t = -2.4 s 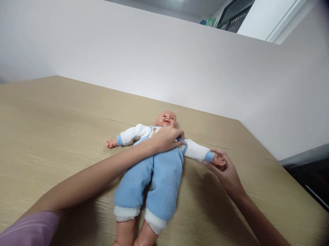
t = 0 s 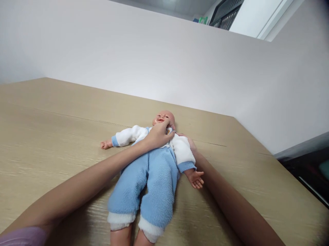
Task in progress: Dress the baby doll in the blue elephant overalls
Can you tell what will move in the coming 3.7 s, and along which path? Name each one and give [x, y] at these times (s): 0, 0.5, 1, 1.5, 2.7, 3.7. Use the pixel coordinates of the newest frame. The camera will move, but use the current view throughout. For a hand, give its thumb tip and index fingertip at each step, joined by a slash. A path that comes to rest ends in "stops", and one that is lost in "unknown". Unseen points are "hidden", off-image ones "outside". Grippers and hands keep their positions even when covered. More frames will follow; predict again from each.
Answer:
left hand: [173, 132]/[174, 130] [173, 135]/[174, 135] [174, 136]/[174, 135] [152, 140]/[152, 136] [137, 135]/[137, 134] [185, 147]/[186, 139]

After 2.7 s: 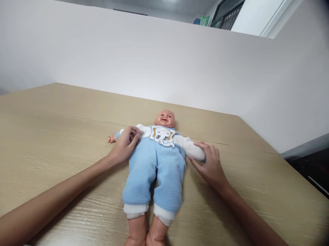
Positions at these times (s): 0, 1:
left hand: [141, 134]/[141, 134] [187, 146]/[188, 138]

